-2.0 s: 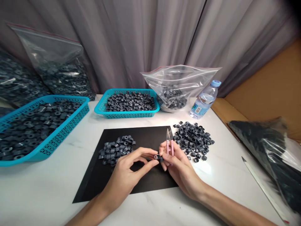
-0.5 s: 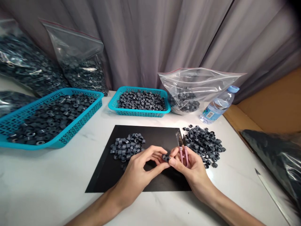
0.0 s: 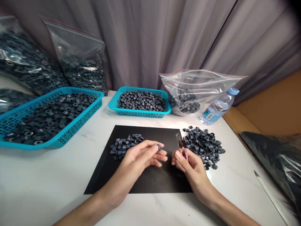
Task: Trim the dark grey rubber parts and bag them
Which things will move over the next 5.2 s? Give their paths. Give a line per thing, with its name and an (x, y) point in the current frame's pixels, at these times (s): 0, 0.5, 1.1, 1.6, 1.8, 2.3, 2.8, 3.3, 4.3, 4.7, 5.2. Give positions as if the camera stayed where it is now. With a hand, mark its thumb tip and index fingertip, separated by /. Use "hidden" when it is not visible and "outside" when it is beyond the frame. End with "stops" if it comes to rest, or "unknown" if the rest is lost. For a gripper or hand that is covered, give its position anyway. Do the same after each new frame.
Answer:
pink thread snips: (182, 147) (179, 145) (176, 151) (170, 152) (169, 149) (174, 141) (178, 141) (175, 144) (175, 153) (174, 153) (176, 155)
dark grey rubber ring: (159, 148) (149, 147) (147, 141) (155, 122) (177, 70) hidden hidden hidden hidden hidden hidden
small bunch of dark grey rubber rings: hidden hidden hidden hidden hidden hidden hidden (130, 135) (159, 159) (160, 159) (162, 160)
left hand: (159, 146)/(165, 147) (149, 144)/(154, 140) (151, 142)/(153, 138) (157, 119)/(159, 121) (186, 71)/(181, 73) (193, 72)/(197, 68) (150, 116)/(148, 118) (143, 137)/(143, 139) (164, 162)/(166, 159) (164, 162)/(166, 158) (164, 163)/(169, 157)
right hand: (177, 152)/(175, 163) (178, 152)/(173, 167) (177, 151)/(169, 169) (177, 146)/(163, 165) (176, 146)/(163, 162) (177, 146)/(166, 152) (180, 148)/(169, 150) (176, 148)/(168, 155) (167, 157)/(165, 158) (169, 155)/(162, 154) (167, 163)/(167, 160)

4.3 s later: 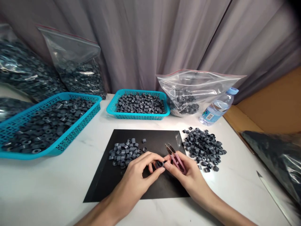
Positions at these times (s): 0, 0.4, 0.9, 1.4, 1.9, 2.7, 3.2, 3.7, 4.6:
pink thread snips: (174, 157) (174, 158) (176, 159) (175, 161) (176, 157) (175, 159) (171, 164) (174, 160) (173, 164)
small bunch of dark grey rubber rings: (159, 164) (160, 164) (161, 165) (160, 165) (160, 158) (160, 164) (159, 168) (157, 165) (157, 165)
left hand: (164, 167)/(166, 164) (164, 167)/(165, 162) (164, 168)/(169, 162) (162, 168)/(168, 163) (157, 158)/(158, 160) (164, 170)/(165, 158) (158, 174)/(172, 173) (160, 169)/(164, 167) (161, 170)/(164, 159)
right hand: (166, 162)/(165, 163) (169, 160)/(161, 159) (167, 169)/(167, 165) (168, 165)/(168, 167) (169, 160)/(172, 167) (169, 162)/(169, 168) (164, 167)/(166, 173) (166, 165)/(165, 162) (166, 169)/(168, 164)

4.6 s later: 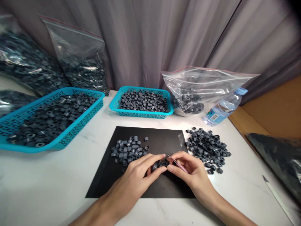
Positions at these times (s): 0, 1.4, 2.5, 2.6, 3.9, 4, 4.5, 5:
pink thread snips: (176, 163) (179, 152) (176, 169) (178, 167) (175, 156) (176, 156) (183, 153) (182, 152)
dark grey rubber ring: hidden (136, 184) (163, 173) (164, 173) (166, 160) (167, 160) (176, 158) (167, 161)
left hand: (164, 169)/(167, 158) (139, 159)/(135, 169) (164, 177)/(164, 178) (165, 177)/(169, 179) (207, 80)/(214, 69) (206, 75)/(219, 69) (169, 158)/(175, 149) (169, 164)/(166, 161)
right hand: (169, 168)/(171, 163) (178, 156)/(173, 161) (167, 172)/(167, 175) (169, 170)/(170, 175) (170, 158)/(169, 165) (171, 157)/(170, 165) (177, 157)/(176, 163) (184, 154)/(173, 155)

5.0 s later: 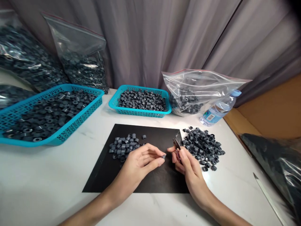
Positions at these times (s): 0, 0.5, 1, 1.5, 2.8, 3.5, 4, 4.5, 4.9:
pink thread snips: (178, 149) (167, 156) (167, 158) (168, 158) (168, 159) (172, 159) (170, 159) (173, 148) (167, 146)
dark grey rubber ring: (164, 156) (158, 154) (158, 157) (159, 158) (159, 158) (163, 160) (160, 158) (162, 153) hidden
left hand: (165, 160)/(162, 157) (160, 156)/(159, 152) (162, 158)/(161, 153) (159, 157)/(161, 154) (157, 157)/(156, 155) (160, 160)/(161, 156) (160, 159)/(161, 156) (161, 152)/(163, 150) (198, 70)/(201, 73)
right hand: (180, 151)/(169, 153) (175, 164)/(169, 149) (175, 163)/(169, 149) (175, 164)/(170, 149) (175, 166)/(172, 152) (179, 163)/(175, 151) (178, 164)/(173, 151) (177, 154)/(172, 139) (172, 150)/(165, 139)

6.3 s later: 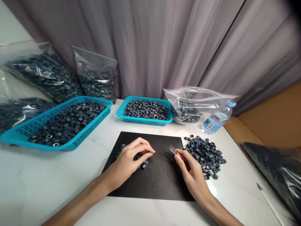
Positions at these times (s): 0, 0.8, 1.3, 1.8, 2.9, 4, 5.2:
pink thread snips: (176, 153) (180, 166) (182, 161) (180, 171) (174, 154) (179, 153) (174, 157)
dark grey rubber ring: hidden hidden hidden hidden hidden (150, 146) (159, 149)
left hand: (151, 152)/(155, 155) (166, 174)/(167, 164) (163, 171)/(166, 164) (165, 168)/(166, 164) (183, 95)/(184, 94) (151, 144)/(148, 147) (157, 148)/(161, 146)
right hand: (178, 156)/(173, 154) (169, 168)/(168, 171) (177, 160)/(171, 158) (170, 169)/(167, 164) (176, 159)/(167, 156) (178, 158)/(169, 160) (177, 159)/(174, 175)

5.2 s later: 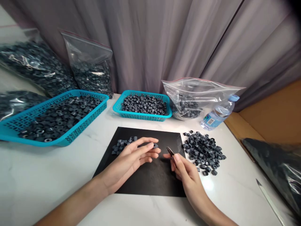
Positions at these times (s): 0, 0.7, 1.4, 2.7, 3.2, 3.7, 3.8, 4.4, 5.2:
dark grey rubber ring: hidden hidden hidden hidden hidden hidden hidden (152, 142) (159, 156)
left hand: (154, 144)/(158, 143) (154, 145)/(159, 144) (154, 146)/(159, 145) (143, 141)/(141, 141) (144, 148)/(144, 144) (148, 150)/(150, 146) (145, 144)/(148, 143) (152, 143)/(150, 144) (160, 160)/(164, 153)
right hand: (175, 156)/(172, 172) (173, 158)/(172, 174) (173, 157)/(171, 172) (173, 155)/(163, 163) (173, 156)/(168, 171) (173, 157)/(169, 173) (174, 157)/(172, 175) (174, 156)/(168, 171) (174, 158)/(168, 156)

